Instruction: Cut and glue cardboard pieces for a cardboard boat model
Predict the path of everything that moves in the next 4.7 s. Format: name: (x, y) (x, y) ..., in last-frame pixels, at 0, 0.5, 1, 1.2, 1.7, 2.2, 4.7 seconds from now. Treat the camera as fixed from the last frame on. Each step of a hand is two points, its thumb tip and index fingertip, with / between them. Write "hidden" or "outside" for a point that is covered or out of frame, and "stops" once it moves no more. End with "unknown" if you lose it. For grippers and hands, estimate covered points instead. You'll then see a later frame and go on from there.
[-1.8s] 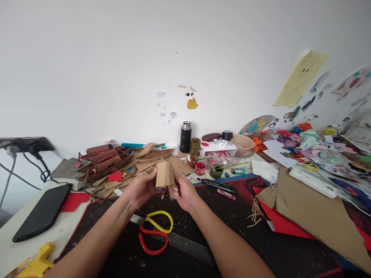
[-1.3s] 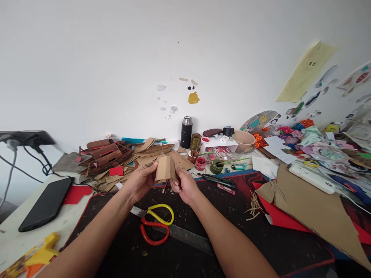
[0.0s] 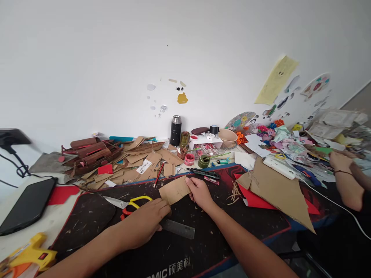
small rectangular cardboard piece: (175, 190) (171, 195) (167, 199) (168, 197) (170, 194) stops
thin green paintbrush: (216, 156) (216, 156) (216, 156) (216, 156) (216, 156) (216, 156) (218, 164)
metal ruler: (169, 225) (152, 231) (148, 236) (148, 236) (148, 236) (148, 236) hidden
scissors with red and yellow handles: (130, 206) (113, 204) (105, 209) stops
left hand: (157, 228)/(167, 223) (133, 228)/(145, 225) (158, 208)/(165, 191) (162, 209)/(171, 189) (167, 206)/(169, 196) (163, 207)/(165, 195) unknown
right hand: (184, 177)/(187, 187) (183, 182)/(189, 194) (179, 189)/(184, 200) (180, 188)/(185, 199) (178, 191)/(177, 197) (177, 193)/(175, 198) (212, 160)/(208, 162)

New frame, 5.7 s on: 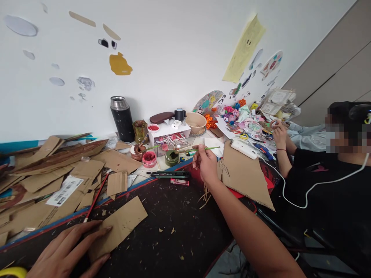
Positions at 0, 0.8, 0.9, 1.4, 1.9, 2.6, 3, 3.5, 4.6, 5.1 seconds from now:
thin green paintbrush: (202, 150) (183, 149) (183, 149) (180, 150) (181, 150) (188, 150) (184, 150) stops
right hand: (199, 143)/(193, 149) (177, 147)/(177, 157) (177, 146)/(176, 156) (176, 148)/(180, 161) (176, 147)/(179, 159) (183, 145)/(183, 157) (180, 148)/(180, 160) (180, 146)/(179, 157) (180, 146)/(179, 157) (177, 150)/(177, 158)

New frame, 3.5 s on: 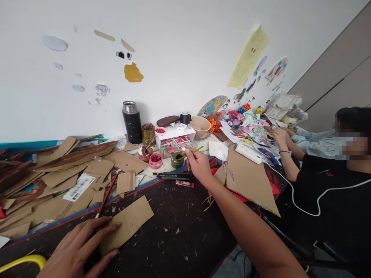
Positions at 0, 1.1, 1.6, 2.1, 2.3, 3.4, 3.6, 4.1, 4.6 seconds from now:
thin green paintbrush: (190, 153) (188, 152) (188, 154) (188, 153) (188, 154) (201, 151) (198, 152) stops
right hand: (186, 149)/(184, 159) (185, 149)/(184, 160) (183, 152)/(182, 161) (184, 152)/(183, 161) (183, 152)/(183, 164) (202, 142)/(197, 152) (197, 144)/(194, 154) stops

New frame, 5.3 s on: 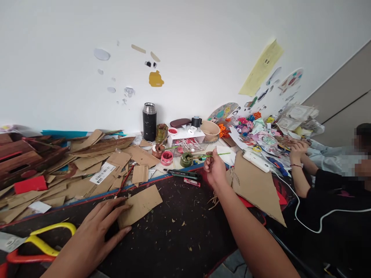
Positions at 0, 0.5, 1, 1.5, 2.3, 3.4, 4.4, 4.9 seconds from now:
thin green paintbrush: (212, 155) (184, 166) (167, 176) (164, 179) (165, 168) (164, 172) (166, 173) (168, 170)
left hand: (128, 227)/(131, 206) (129, 222)/(131, 203) (131, 225)/(134, 207) (129, 221)/(131, 203) (129, 220)/(128, 200) (127, 223)/(132, 205) (129, 224)/(131, 204) (130, 224)/(128, 200)
right hand: (217, 144)/(209, 155) (188, 150)/(186, 166) (175, 157)/(174, 174) (170, 161)/(170, 176) (169, 156)/(166, 170) (165, 159)/(165, 174) (169, 158)/(165, 173) (172, 157)/(171, 173)

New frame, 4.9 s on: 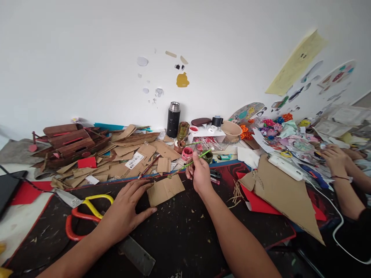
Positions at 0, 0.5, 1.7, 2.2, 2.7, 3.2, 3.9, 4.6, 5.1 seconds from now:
thin green paintbrush: (190, 162) (191, 168) (193, 169) (195, 173) (184, 174) (180, 177) (177, 178) (197, 172) (186, 175)
right hand: (195, 150)/(192, 166) (195, 156)/(193, 170) (200, 156)/(198, 170) (199, 160)/(195, 172) (181, 165)/(178, 177) (177, 168)/(174, 179) (175, 169)/(172, 180) (192, 165)/(188, 175) (183, 168)/(180, 178)

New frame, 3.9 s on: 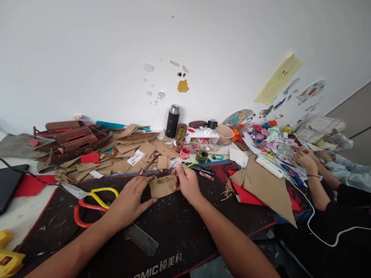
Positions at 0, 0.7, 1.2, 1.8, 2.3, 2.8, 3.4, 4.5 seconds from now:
thin green paintbrush: (177, 172) (195, 168) (185, 170) (199, 173) (191, 175) (188, 176) (188, 178) (192, 170)
right hand: (176, 164)/(172, 175) (191, 161)/(187, 171) (183, 163)/(179, 173) (196, 166)/(192, 177) (189, 165)/(186, 176) (186, 168)/(182, 178) (184, 171)/(181, 182) (185, 164)/(182, 174)

